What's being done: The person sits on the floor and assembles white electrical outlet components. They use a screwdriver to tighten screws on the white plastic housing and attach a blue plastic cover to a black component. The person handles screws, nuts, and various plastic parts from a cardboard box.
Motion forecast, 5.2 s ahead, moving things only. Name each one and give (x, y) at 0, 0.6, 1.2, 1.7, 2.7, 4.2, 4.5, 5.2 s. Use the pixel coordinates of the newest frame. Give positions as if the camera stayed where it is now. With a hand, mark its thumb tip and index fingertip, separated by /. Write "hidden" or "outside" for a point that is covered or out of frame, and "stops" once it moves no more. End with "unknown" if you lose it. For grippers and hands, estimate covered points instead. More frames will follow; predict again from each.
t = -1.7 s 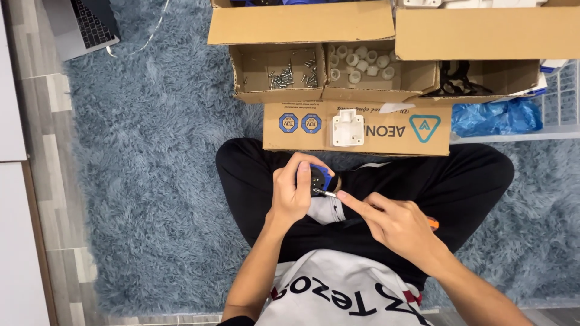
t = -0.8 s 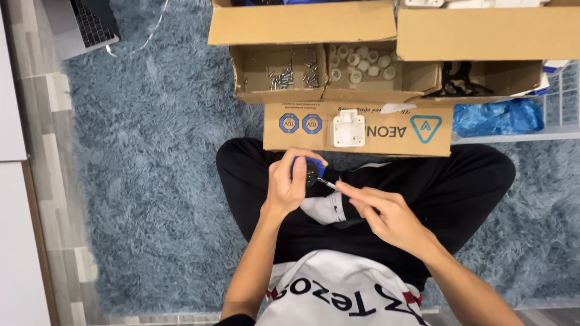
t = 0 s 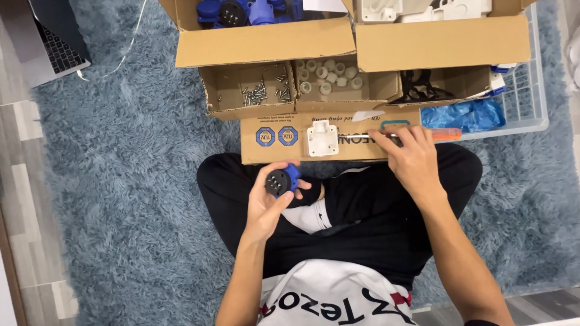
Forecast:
blue and black socket with hinged lid: (282, 180) (310, 192) (326, 207) (323, 194) (316, 201) (273, 155) (258, 20) hidden
left hand: (292, 194)/(286, 164) (295, 177)/(316, 179) (302, 182)/(335, 197) (300, 177)/(322, 197) (327, 214)/(322, 181) (250, 148)/(277, 125) (267, 37)/outside (289, 50)/(289, 35)
right hand: (387, 138)/(373, 135) (321, 204)/(324, 182) (323, 231)/(322, 180) (356, 166)/(323, 181) (335, 198)/(330, 179) unknown

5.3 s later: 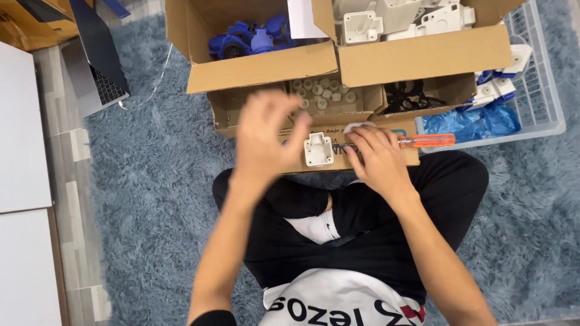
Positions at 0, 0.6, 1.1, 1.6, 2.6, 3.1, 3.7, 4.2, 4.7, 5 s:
white square plastic housing: (318, 149) (302, 158) (285, 174) (318, 163) (321, 161) (320, 162) (321, 161) (321, 162) (319, 162) (313, 165)
small white wipe: (357, 127) (334, 133) (316, 170) (360, 154) (331, 159) (330, 160) (329, 159) (315, 148) (312, 148) (330, 146)
left hand: (306, 116)/(302, 101) (311, 176)/(287, 144) (297, 187)/(277, 157) (324, 175)/(310, 148) (326, 176)/(313, 145) (326, 175)/(313, 145) (326, 176)/(314, 145) (324, 176)/(312, 149) (325, 176)/(312, 151) (321, 181)/(309, 152)
right hand: (346, 147)/(348, 135) (326, 157)/(325, 144) (316, 174)/(311, 173) (354, 156)/(352, 149) (331, 160)/(323, 159) (330, 160)/(322, 160) (330, 162)/(323, 161) (319, 144)/(313, 142) (316, 144)/(311, 143) (336, 143)/(330, 139)

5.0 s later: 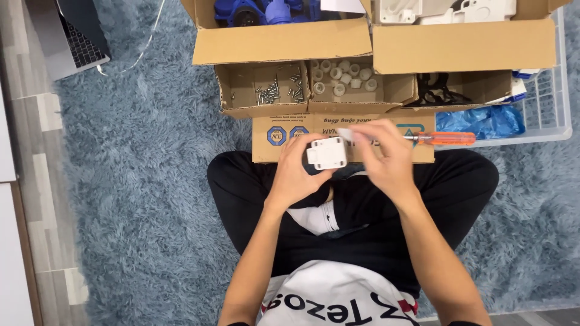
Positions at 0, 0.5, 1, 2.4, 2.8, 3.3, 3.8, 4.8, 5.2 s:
white square plastic housing: (327, 154) (338, 143) (341, 139) (330, 145) (330, 146) (330, 146) (331, 147) (338, 142) (338, 142)
small white wipe: (347, 135) (378, 137) (375, 137) (332, 141) (331, 144) (335, 145) (335, 145) (347, 139) (350, 139)
left hand: (333, 172)/(324, 139) (345, 159)/(333, 128) (350, 151)/(335, 126) (344, 153)/(323, 136) (343, 154)/(323, 138) (345, 155)/(322, 139) (347, 156)/(323, 139) (337, 156)/(336, 120) (352, 164)/(328, 120)
right hand: (358, 133)/(351, 127) (377, 139)/(379, 126) (374, 139)/(375, 127) (330, 139)/(325, 140) (330, 139)/(324, 140) (330, 141)/(325, 141) (330, 139)/(325, 139) (353, 130)/(347, 130) (359, 142)/(359, 140)

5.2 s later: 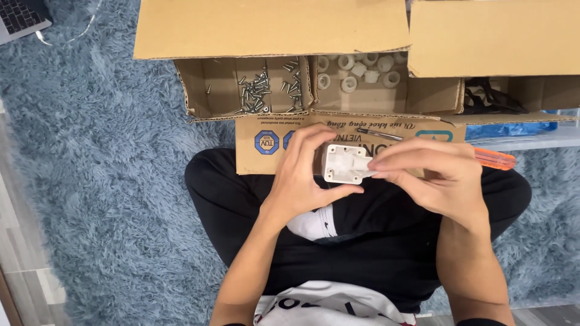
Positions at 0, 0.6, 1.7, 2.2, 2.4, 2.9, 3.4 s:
white square plastic housing: (346, 164) (343, 163) (335, 162) stops
small white wipe: (364, 168) (390, 164) (333, 165) (356, 151) stops
left hand: (362, 191)/(334, 135) (357, 183)/(332, 137) (345, 184)/(336, 137) stops
right hand: (376, 172)/(377, 170) (377, 183)/(412, 144) (341, 159)/(328, 164) (340, 161)/(326, 162) (341, 161)/(327, 162) (338, 162)/(329, 163) (338, 163)/(331, 164)

